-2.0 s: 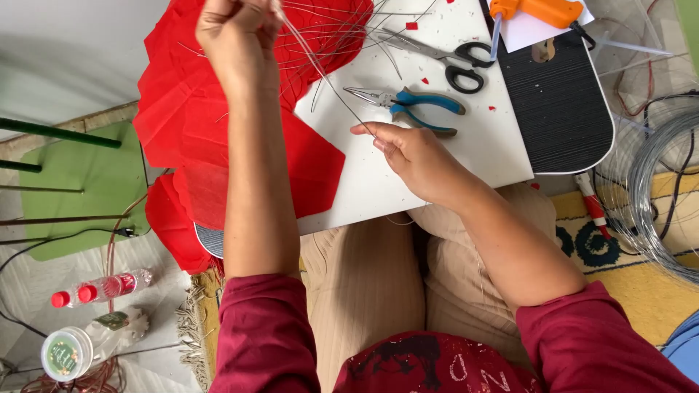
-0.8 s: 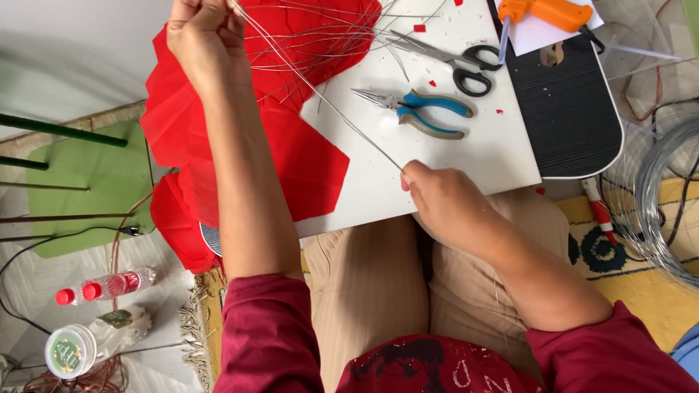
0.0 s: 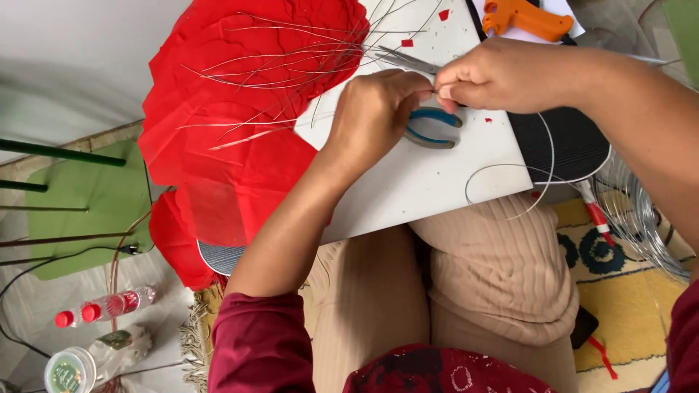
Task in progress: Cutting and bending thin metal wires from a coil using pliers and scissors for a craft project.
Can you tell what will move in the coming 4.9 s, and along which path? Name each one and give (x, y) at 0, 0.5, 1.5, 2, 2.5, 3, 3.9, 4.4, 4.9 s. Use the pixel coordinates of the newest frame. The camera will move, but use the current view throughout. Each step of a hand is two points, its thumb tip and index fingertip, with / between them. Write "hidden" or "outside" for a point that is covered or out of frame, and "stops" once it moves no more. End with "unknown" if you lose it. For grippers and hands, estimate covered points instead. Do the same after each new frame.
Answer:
blue-handled needle-nose pliers: (421, 120) (421, 120) (414, 144) (454, 127) (452, 122) (446, 120) (424, 106) (419, 100) (418, 97)
bunch of thin metal wires: (434, 91) (411, 83) (389, 72) (396, 69) (395, 67) (394, 70) (408, 83) (410, 85) (414, 84)
left hand: (410, 96)/(433, 92) (377, 86)/(401, 93) (377, 79)/(386, 81) (388, 71)/(397, 71) (386, 70)/(396, 68) (386, 72)/(394, 70) (400, 82)/(406, 88) (403, 87)/(413, 90) (408, 86)/(415, 91)
right hand: (451, 93)/(458, 114) (633, 110)/(626, 120) (429, 165)/(442, 155) (467, 159)/(454, 157) (463, 153)/(459, 156) (464, 143)/(454, 151) (453, 126)/(443, 124) (444, 128)/(436, 124) (446, 130)/(428, 113)

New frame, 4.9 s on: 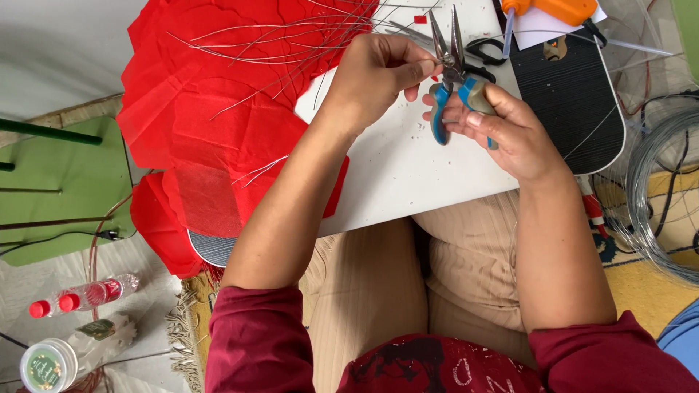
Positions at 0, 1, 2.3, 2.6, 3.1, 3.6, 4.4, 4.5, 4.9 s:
blue-handled needle-nose pliers: (455, 80) (457, 97) (476, 98) (475, 96) (478, 102) (474, 100) (471, 92) (470, 89) (471, 85)
bunch of thin metal wires: (437, 66) (442, 79) (460, 81) (459, 79) (463, 85) (462, 82) (461, 70) (457, 69) (449, 79)
left hand: (431, 68)/(437, 73) (437, 82)/(437, 96) (440, 87)/(455, 97) (443, 84)/(458, 98) (454, 85)/(457, 107) (450, 85)/(464, 101) (441, 74)/(461, 89) (432, 80)/(441, 88) (435, 81)/(447, 91)
right hand: (468, 118)/(446, 98) (462, 125)/(450, 103) (481, 134)/(484, 111) (473, 133)/(466, 97) (480, 139)/(459, 105) (470, 137)/(464, 101) (451, 111)/(454, 125) (453, 100)/(471, 88) (456, 96)/(472, 85)

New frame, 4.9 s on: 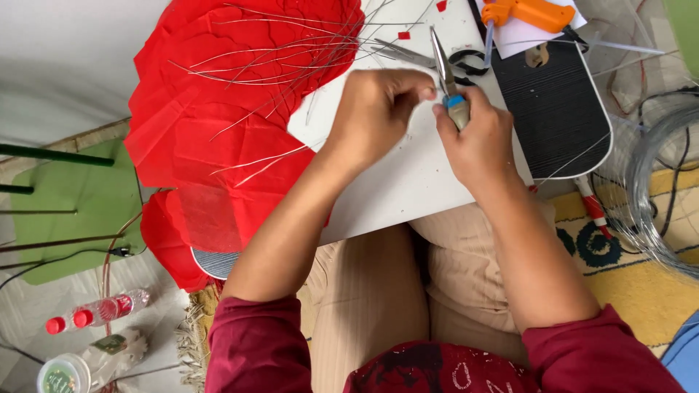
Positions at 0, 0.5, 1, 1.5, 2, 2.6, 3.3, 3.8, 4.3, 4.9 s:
blue-handled needle-nose pliers: (451, 96) (403, 137) (406, 143) stops
bunch of thin metal wires: (426, 92) (367, 60) (364, 71) (353, 55) (408, 88) (416, 88) (352, 21) (301, 13) (454, 91) (450, 82)
left hand: (414, 94)/(425, 104) (367, 64)/(380, 46) (367, 75)/(367, 68) (348, 63)/(349, 62) (404, 85)/(403, 93) (399, 94)/(408, 99) (309, 57)/(332, 44) (250, 23)/(286, 7) (431, 89)/(436, 103) (409, 84)/(430, 78)
right hand: (438, 107)/(454, 95) (400, 157)/(428, 129) (437, 55)/(446, 10) (476, 20)/(481, 28) (413, 88)/(417, 81) (430, 82)/(431, 87) (620, 50)/(612, 25) unknown

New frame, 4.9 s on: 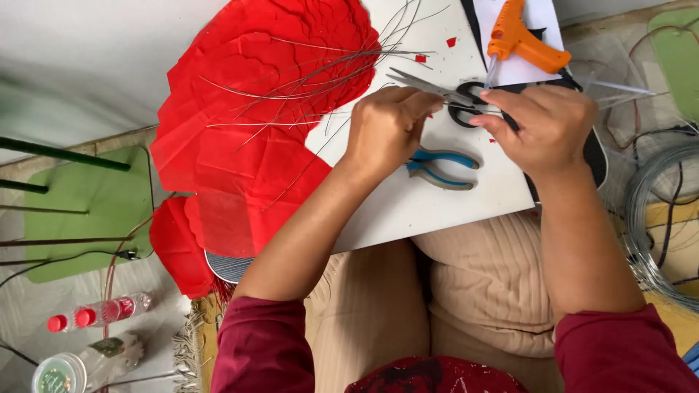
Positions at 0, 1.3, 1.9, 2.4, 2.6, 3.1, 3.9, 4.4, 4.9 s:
bunch of thin metal wires: (459, 106) (468, 118) (469, 115) (479, 102) (464, 143) (441, 128) (437, 131) (437, 145) (446, 135)
left hand: (421, 106)/(441, 101) (408, 125)/(428, 127) (407, 130)/(426, 140) (409, 143)/(443, 131) (382, 143)/(414, 146) (381, 123)/(403, 123) (402, 141)/(414, 145) (424, 146)/(434, 158) (428, 147)/(432, 162)
right hand: (467, 119)/(485, 95) (495, 125)/(496, 107) (516, 100)/(518, 106) (569, 76)/(560, 80) (538, 123)/(523, 125) (478, 135)/(455, 126) (480, 125)/(465, 125) (464, 129)/(447, 136) (477, 116)/(464, 125)

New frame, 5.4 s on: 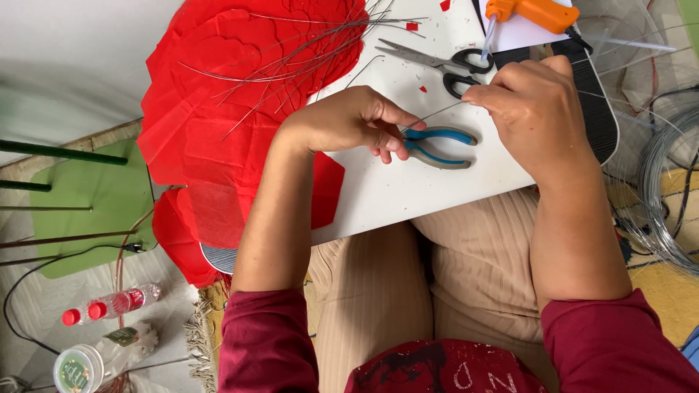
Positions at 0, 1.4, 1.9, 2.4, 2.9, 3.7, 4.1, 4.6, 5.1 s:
bunch of thin metal wires: (439, 111) (438, 94) (437, 96) (420, 101) (406, 80) (466, 97) (457, 103) (440, 123) (452, 122)
left hand: (397, 143)/(424, 132) (394, 101)/(411, 101) (374, 97)/(406, 105) (393, 107)/(407, 115) (347, 69)/(356, 81) (382, 84)/outside (429, 107)/(438, 100) (405, 129)/(419, 128) (425, 119)/(451, 120)
right hand: (487, 85)/(467, 99) (480, 92)/(472, 93) (478, 94)/(474, 97) (429, 113)/(429, 100) (474, 87)/(459, 93) (507, 94)/(487, 93) (484, 95)/(471, 105) (464, 124)/(452, 129) (479, 122)/(460, 120)

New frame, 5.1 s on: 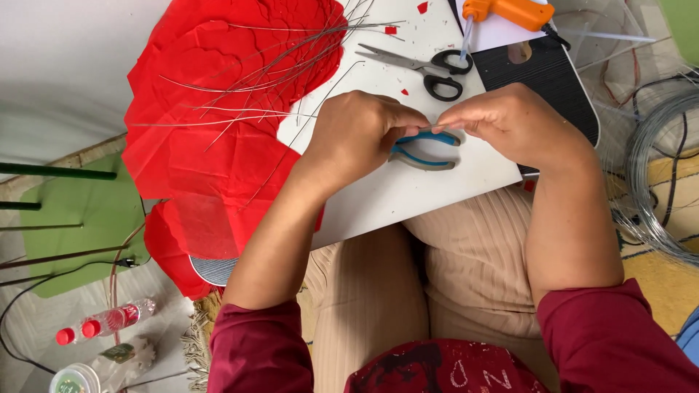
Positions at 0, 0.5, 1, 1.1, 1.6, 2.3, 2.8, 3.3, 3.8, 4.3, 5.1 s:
blue-handled needle-nose pliers: (410, 150) (410, 150) (392, 146) (391, 148) (430, 110) (416, 107) (413, 103) (416, 102) (417, 96) (423, 95) (431, 96)
bunch of thin metal wires: (431, 126) (423, 119) (376, 87) (371, 87) (367, 70) (390, 79) (393, 87) (396, 85) (398, 84) (409, 86) (411, 78)
left hand: (404, 124)/(429, 124) (393, 121)/(416, 121) (358, 91)/(371, 91) (355, 89)/(368, 89) (355, 77)/(365, 71) (375, 86)/(387, 79) (361, 106)/(360, 111) (374, 92)/(373, 111) (375, 98)/(384, 103) (380, 88)/(390, 97) (375, 92)/(397, 86)
right hand: (458, 125)/(440, 123) (450, 109)/(431, 114) (393, 174)/(417, 145) (396, 169)/(417, 153) (439, 132)/(448, 140) (432, 121)/(432, 127) (435, 113)/(436, 129) (440, 113)/(442, 125) (448, 108)/(435, 112) (455, 106)/(443, 112) (461, 105)/(440, 109)

